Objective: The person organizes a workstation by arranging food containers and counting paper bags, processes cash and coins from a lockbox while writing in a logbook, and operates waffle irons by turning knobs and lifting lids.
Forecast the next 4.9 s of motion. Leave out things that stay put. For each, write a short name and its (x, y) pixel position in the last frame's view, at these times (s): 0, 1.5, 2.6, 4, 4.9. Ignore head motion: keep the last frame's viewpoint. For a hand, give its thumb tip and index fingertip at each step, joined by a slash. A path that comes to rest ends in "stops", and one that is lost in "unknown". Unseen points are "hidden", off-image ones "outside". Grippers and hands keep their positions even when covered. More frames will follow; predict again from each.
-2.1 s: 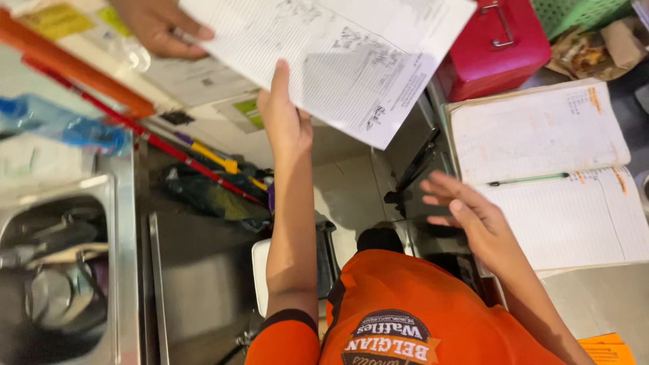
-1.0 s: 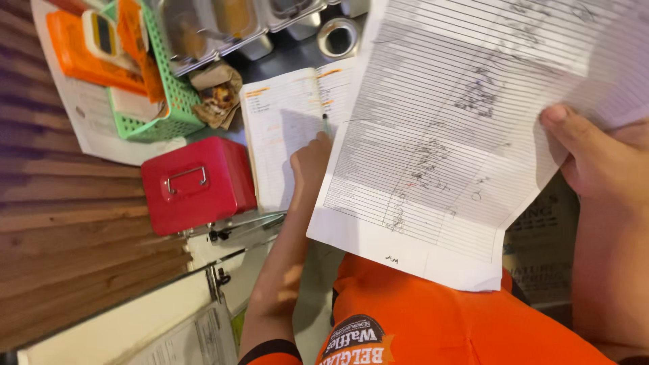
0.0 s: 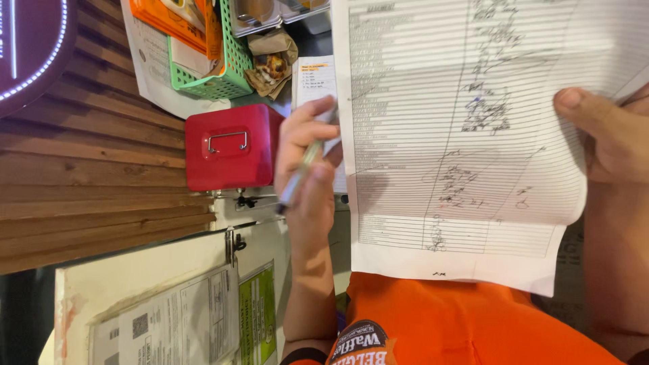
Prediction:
white printed paper form: (472, 112) (417, 113) (417, 113) (416, 120) (416, 121)
ballpoint pen with black ends: (306, 162) (314, 131) (376, 108) stops
left hand: (323, 156)/(331, 139) (336, 114)/(331, 109) (401, 114)/(397, 121) (400, 114)/(396, 125) (402, 115)/(399, 128)
right hand: (560, 94)/(534, 50) (443, 127)/(444, 115) (438, 133)/(441, 119) (436, 137)/(439, 121) (436, 139)/(439, 123)

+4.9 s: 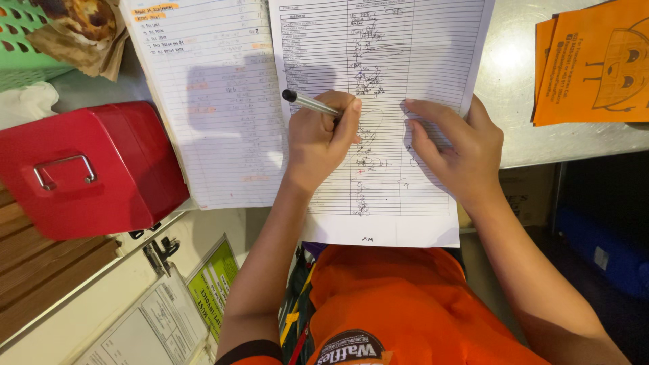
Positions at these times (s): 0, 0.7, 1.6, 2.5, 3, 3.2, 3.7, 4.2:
white printed paper form: (379, 103) (380, 103) (379, 101) (361, 111) stops
ballpoint pen with black ends: (314, 105) (322, 103) (319, 107) (366, 113) (355, 108) (363, 110) (366, 111) (361, 110)
left hand: (358, 99)/(356, 115) (362, 99)/(357, 122) (362, 98)/(355, 122) (398, 112)/(392, 124) (397, 107)/(394, 120) (400, 107)/(396, 121) stops
right hand: (411, 125)/(413, 104) (413, 121)/(413, 102) (431, 120)/(416, 98) (423, 130)/(414, 104) stops

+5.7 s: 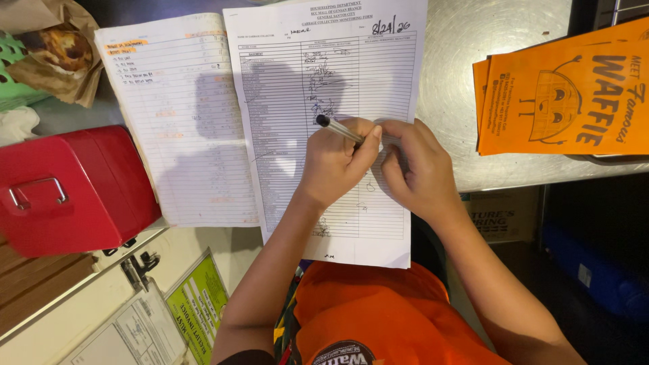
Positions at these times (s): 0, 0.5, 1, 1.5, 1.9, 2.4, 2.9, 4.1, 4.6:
white printed paper form: (329, 128) (328, 132) (330, 143) (387, 207) outside outside hidden hidden hidden
ballpoint pen with black ends: (344, 131) (349, 141) (317, 118) (254, 155) (263, 151) (275, 145) stops
left hand: (378, 131)/(374, 141) (382, 137)/(377, 143) (364, 129)/(368, 143) (254, 201)/(245, 217) (224, 277)/(237, 278) (198, 294)/(215, 294) (281, 252)/(282, 251) (458, 219)/(455, 217) outside
right hand: (393, 151)/(383, 125) (391, 152)/(383, 127) (397, 156)/(384, 136) (479, 249)/(470, 246) outside outside (253, 348)/(220, 352) (518, 260)/(517, 250) (585, 294)/(590, 282)

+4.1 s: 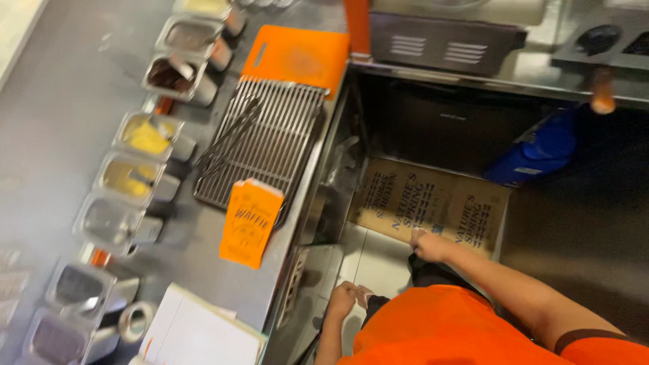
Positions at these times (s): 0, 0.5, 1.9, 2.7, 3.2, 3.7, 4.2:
clear plastic glove: hidden hidden (525, 19) outside outside (341, 76) (241, 135)
left hand: (355, 286)/(358, 285) (328, 157)/(321, 139) outside/(528, 4) outside (497, 33)/outside (312, 88)/(319, 60) (202, 126)/(198, 115)
right hand: (414, 251)/(408, 248) (473, 205)/(466, 197) (551, 15)/(549, 19) outside (515, 20)/(521, 14) (382, 98)/(386, 93) (311, 162)/(308, 154)

